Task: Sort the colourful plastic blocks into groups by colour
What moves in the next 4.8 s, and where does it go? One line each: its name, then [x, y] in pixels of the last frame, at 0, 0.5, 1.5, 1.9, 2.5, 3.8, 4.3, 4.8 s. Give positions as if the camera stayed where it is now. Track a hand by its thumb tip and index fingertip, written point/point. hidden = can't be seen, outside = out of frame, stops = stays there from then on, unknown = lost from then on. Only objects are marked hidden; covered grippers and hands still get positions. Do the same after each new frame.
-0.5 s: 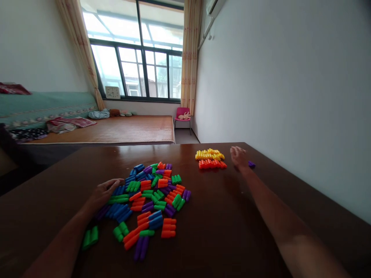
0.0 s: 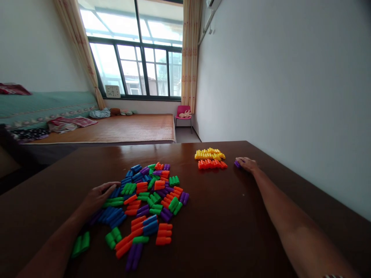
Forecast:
purple plastic block: hidden hidden hidden hidden hidden [167, 176] [237, 156] [256, 165]
left hand: [120, 186]/[118, 184] [117, 185]/[121, 184] [117, 184]/[124, 180] [131, 193]/[133, 189] [127, 192]/[124, 188] [121, 190]/[125, 187] stops
right hand: [237, 159]/[238, 158] [238, 150]/[237, 148] [173, 182]/[170, 174] [168, 184]/[169, 181] [165, 183]/[169, 181] [165, 182]/[163, 170] [239, 152]/[242, 151] [255, 164]/[258, 162]

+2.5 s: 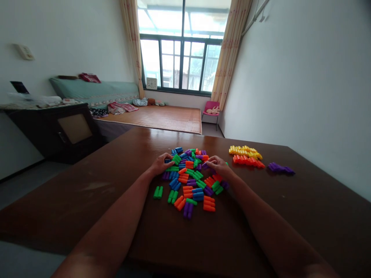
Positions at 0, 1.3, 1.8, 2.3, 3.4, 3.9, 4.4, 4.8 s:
purple plastic block: hidden [209, 158] [282, 155] [300, 170] hidden [298, 175] stops
purple plastic block: hidden hidden [211, 162] [211, 162] [211, 162] [212, 165] [225, 166] [238, 167]
right hand: [206, 164]/[208, 163] [206, 163]/[204, 153] [284, 152]/[286, 152] [298, 169]/[302, 169] [286, 155]/[286, 151] [210, 165]/[210, 162] [239, 165]/[237, 163] [240, 172]/[237, 166]

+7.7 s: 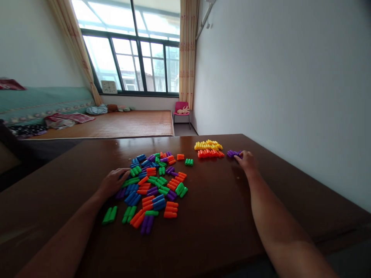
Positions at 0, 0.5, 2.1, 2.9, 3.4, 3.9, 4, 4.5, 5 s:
purple plastic block: [170, 170] [169, 171] [235, 161] stops
purple plastic block: [175, 174] [175, 174] [175, 174] [176, 180] [177, 176] [224, 143] [243, 147] [240, 153] [240, 153]
left hand: [130, 173]/[132, 171] [140, 175]/[142, 168] stops
right hand: [234, 156]/[238, 156] [174, 175]/[168, 168] [234, 160]/[235, 161] [176, 184]/[174, 181] [176, 181]/[174, 177] [224, 146]/[223, 143] [243, 149]/[243, 146] [240, 152]/[242, 153] [243, 152]/[242, 152]

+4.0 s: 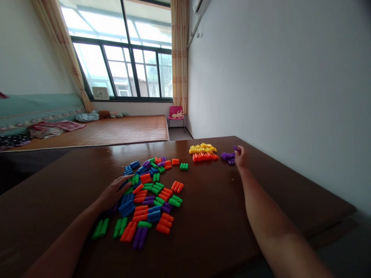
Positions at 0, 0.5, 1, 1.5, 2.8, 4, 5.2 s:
purple plastic block: hidden hidden hidden hidden [226, 146] [239, 155] [235, 157]
left hand: [132, 183]/[135, 176] [132, 184]/[135, 176] [132, 184]/[134, 177] [132, 183]/[136, 177] [131, 184]/[135, 177] [132, 184]/[135, 177] [123, 179]/[130, 176]
right hand: [236, 150]/[236, 147] [234, 153]/[236, 155] [237, 154]/[236, 154] [193, 159]/[190, 156] [226, 147]/[229, 147] [241, 153]/[241, 152] [150, 168]/[145, 167]

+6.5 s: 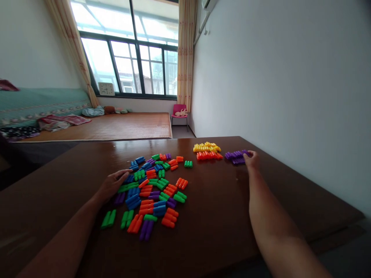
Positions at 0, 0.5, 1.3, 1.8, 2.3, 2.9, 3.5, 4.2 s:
purple plastic block: [248, 154] [240, 154] stops
orange plastic block: [182, 183] [182, 183] [206, 166] [209, 166] [204, 164] [200, 163] stops
orange plastic block: [174, 168] [174, 168] [174, 168] [174, 168] [174, 168] [174, 172] [211, 169] [208, 162]
right hand: [241, 153]/[244, 151] [239, 153]/[242, 151] [206, 170]/[205, 169] [211, 170]/[206, 165] [205, 166]/[204, 163] [174, 177]/[172, 174] [213, 173]/[208, 170] [205, 165]/[207, 161]

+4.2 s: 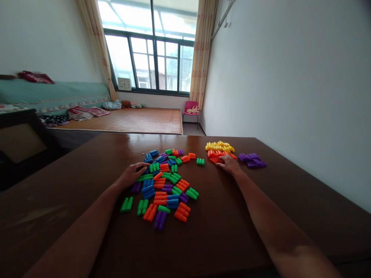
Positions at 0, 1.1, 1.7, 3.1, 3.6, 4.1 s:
orange plastic block: [185, 158] [185, 158] [185, 158] [190, 168] [226, 162] [224, 163]
right hand: [217, 163]/[219, 160] [216, 155]/[215, 153] [212, 163]/[214, 160] [192, 171]/[193, 166] [226, 164]/[231, 162] [216, 157]/[218, 156]

